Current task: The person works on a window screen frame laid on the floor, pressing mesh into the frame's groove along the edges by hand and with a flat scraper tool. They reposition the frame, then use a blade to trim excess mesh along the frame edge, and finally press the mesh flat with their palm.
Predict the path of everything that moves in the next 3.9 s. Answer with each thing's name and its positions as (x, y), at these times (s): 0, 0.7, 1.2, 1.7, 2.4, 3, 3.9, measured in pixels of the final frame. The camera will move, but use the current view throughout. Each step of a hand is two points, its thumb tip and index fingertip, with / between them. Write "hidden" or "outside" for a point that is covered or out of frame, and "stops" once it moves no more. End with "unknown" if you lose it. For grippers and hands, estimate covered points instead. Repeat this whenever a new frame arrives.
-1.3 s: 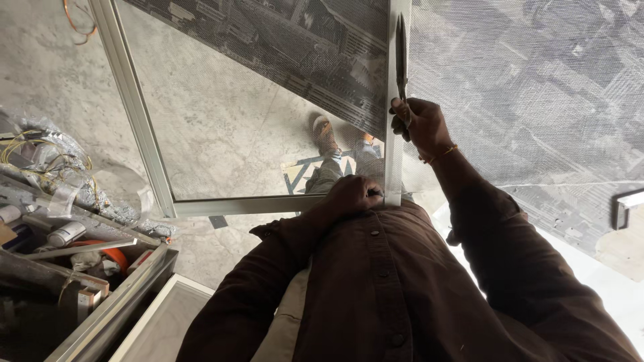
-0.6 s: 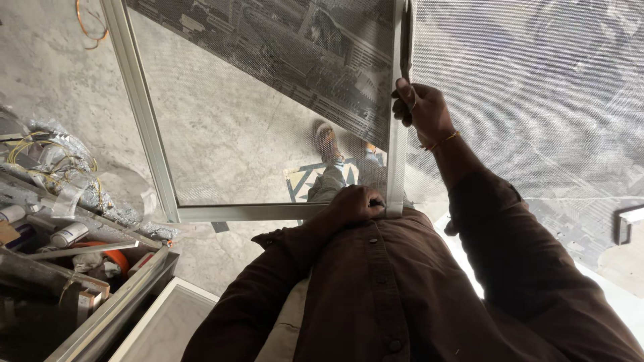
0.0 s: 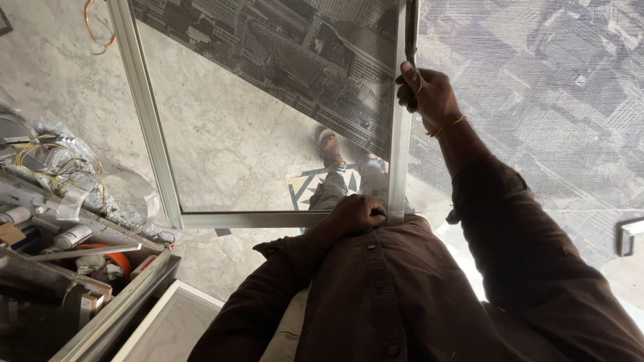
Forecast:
metal scissors: (411, 35) (413, 8) outside outside outside outside outside
right hand: (406, 63)/(400, 87) (407, 35)/(403, 62) (408, 9)/(404, 39) outside/(405, 19) outside outside outside

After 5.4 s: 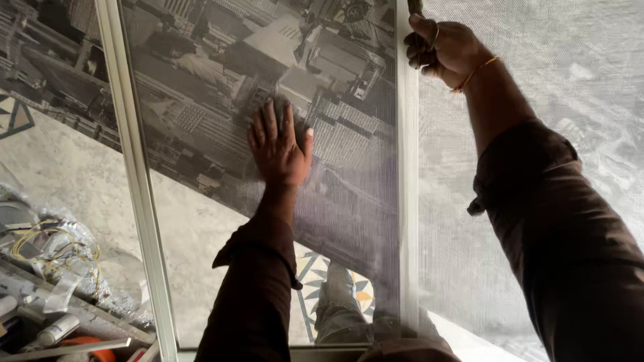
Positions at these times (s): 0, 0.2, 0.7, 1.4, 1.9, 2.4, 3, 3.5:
metal scissors: (416, 6) outside outside outside hidden hidden hidden hidden
right hand: (413, 17)/(408, 48) (410, 7)/(407, 39) outside/(415, 28) outside outside outside outside outside

